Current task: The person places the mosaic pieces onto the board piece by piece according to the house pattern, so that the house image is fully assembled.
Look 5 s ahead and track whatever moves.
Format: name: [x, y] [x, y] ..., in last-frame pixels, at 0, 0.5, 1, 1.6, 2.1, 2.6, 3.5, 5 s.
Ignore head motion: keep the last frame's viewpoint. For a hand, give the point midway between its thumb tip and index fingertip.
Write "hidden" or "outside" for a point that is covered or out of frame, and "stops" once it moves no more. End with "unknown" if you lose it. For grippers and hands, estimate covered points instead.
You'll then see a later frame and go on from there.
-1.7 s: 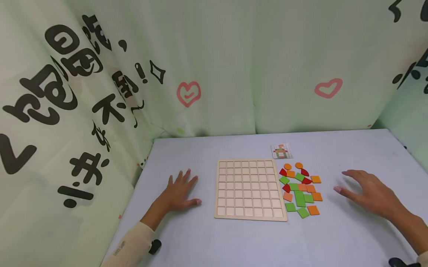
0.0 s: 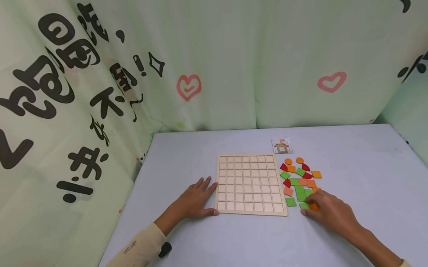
green square tile: [304, 206] [304, 207] [303, 205] [299, 204] [287, 208] [272, 209] [256, 202] [233, 204]
right hand: [308, 207] [305, 207] [304, 206] [298, 205] [290, 208] [276, 209] [262, 202] [240, 203]

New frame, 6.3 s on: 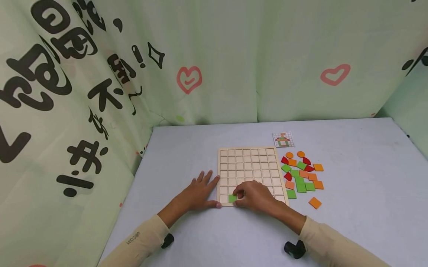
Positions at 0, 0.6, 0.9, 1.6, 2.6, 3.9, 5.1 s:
green square tile: [292, 194] hidden hidden [292, 193] [294, 194] [288, 196] [272, 198]
right hand: [239, 198] [258, 193] [280, 188] [292, 193] [292, 194] [287, 196] [275, 198]

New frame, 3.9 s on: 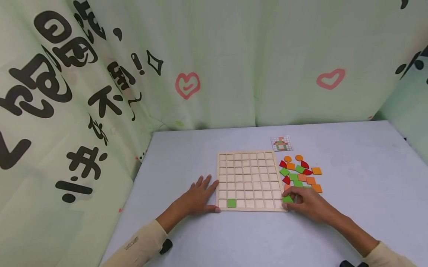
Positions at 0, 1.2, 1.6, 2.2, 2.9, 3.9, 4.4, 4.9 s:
green square tile: [287, 200] [271, 201] [265, 198] [253, 198] [245, 195] [233, 194] stops
right hand: [286, 200] [274, 201] [268, 199] [257, 198] [251, 195] [238, 194] stops

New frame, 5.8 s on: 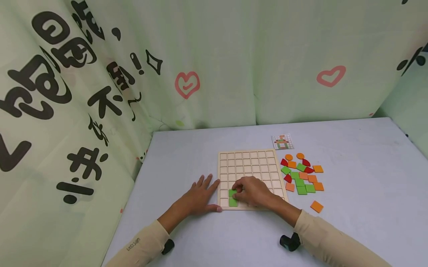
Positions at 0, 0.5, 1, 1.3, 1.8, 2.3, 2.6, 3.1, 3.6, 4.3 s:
right hand: [238, 192] [248, 184] [278, 168] [286, 167] [288, 168] [288, 168] [288, 168] [288, 168] [288, 166] [284, 169]

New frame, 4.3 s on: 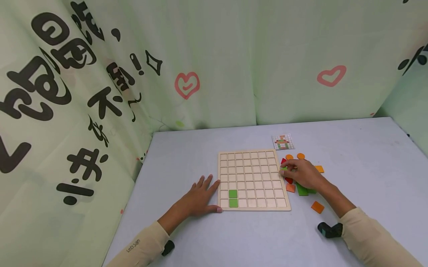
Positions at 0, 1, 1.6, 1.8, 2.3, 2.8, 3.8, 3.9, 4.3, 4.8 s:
green square tile: [284, 170] [275, 170] [268, 172] [264, 175] [258, 178] [250, 181] [236, 185] [235, 185] stops
right hand: [284, 169] [278, 171] [272, 173] [270, 176] [263, 178] [255, 181] [242, 184] [241, 185] stops

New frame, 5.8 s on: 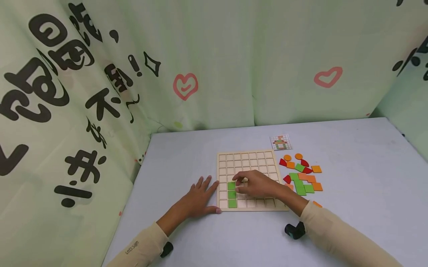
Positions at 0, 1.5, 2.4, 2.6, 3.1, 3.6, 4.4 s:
orange square tile: [318, 205] [318, 205] [319, 203] [317, 203] [302, 200] [283, 195] [265, 196]
right hand: [240, 184] [318, 203] [317, 205] [315, 205] [302, 201] [283, 196] [267, 196]

